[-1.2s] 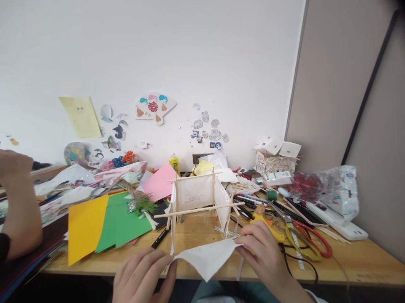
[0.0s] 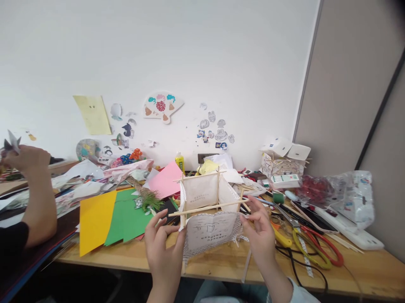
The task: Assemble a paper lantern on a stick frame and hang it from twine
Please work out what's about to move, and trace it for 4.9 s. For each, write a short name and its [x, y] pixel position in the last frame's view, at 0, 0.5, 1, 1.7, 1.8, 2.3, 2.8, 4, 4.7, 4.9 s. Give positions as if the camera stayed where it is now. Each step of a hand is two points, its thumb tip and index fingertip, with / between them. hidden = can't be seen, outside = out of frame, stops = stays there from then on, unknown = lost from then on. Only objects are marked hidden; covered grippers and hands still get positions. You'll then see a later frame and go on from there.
left hand: [181, 223]/[179, 231] [183, 220]/[180, 229] [182, 218]/[180, 231] [181, 218]/[179, 229] [181, 217]/[179, 230] [187, 214]/[176, 229] [200, 213]/[170, 207] [180, 217]/[172, 210] [178, 217]/[168, 208] [174, 224]/[158, 212]
right hand: [242, 216]/[247, 223] [242, 211]/[246, 221] [240, 210]/[243, 221] [240, 210]/[243, 220] [239, 211]/[246, 217] [232, 208]/[244, 211] [222, 210]/[244, 201] [241, 209]/[243, 206] [243, 210]/[244, 207] [241, 212]/[246, 204]

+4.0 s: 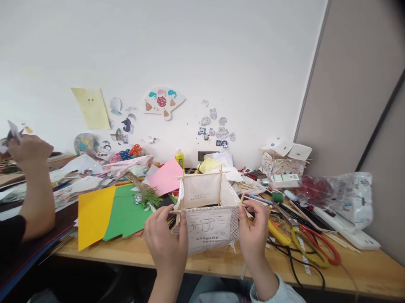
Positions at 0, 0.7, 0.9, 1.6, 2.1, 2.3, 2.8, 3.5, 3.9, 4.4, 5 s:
illustrated white paper panel: [210, 229] [210, 229] [209, 228] [209, 228] [209, 228] [208, 228] [208, 221] [215, 202] [210, 204] [218, 219] [219, 217]
stick lantern frame with paper sides: [208, 205] [208, 204] [209, 204] [208, 204] [209, 205] [208, 204] [208, 201] [211, 194] [207, 195] [216, 204] [216, 202]
left hand: [181, 213]/[173, 206] [179, 214]/[169, 205] [174, 221]/[159, 208] [185, 223]/[174, 217] [189, 214]/[182, 208] [180, 226]/[161, 215] [183, 247]/[180, 247] [181, 206]/[178, 203] [182, 194]/[178, 194] [191, 204]/[190, 205] [195, 206]/[206, 200]
right hand: [243, 207]/[244, 204] [245, 208]/[245, 205] [242, 210]/[247, 202] [242, 211]/[248, 202] [238, 207]/[245, 202] [242, 211]/[246, 204] [245, 201]/[244, 194] [252, 203]/[253, 202] [239, 225]/[240, 217] [241, 201]/[248, 186] [238, 192]/[243, 188]

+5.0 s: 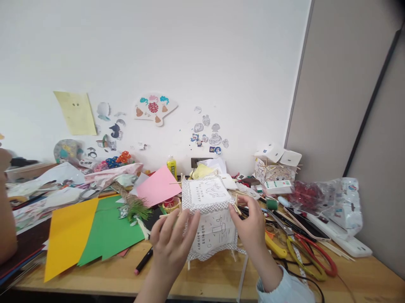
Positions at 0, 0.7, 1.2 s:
left hand: [186, 221]/[198, 214] [186, 214]/[194, 210] [186, 214]/[191, 209]
right hand: [232, 203]/[237, 198] [235, 205]/[227, 203] [235, 203]/[233, 206]

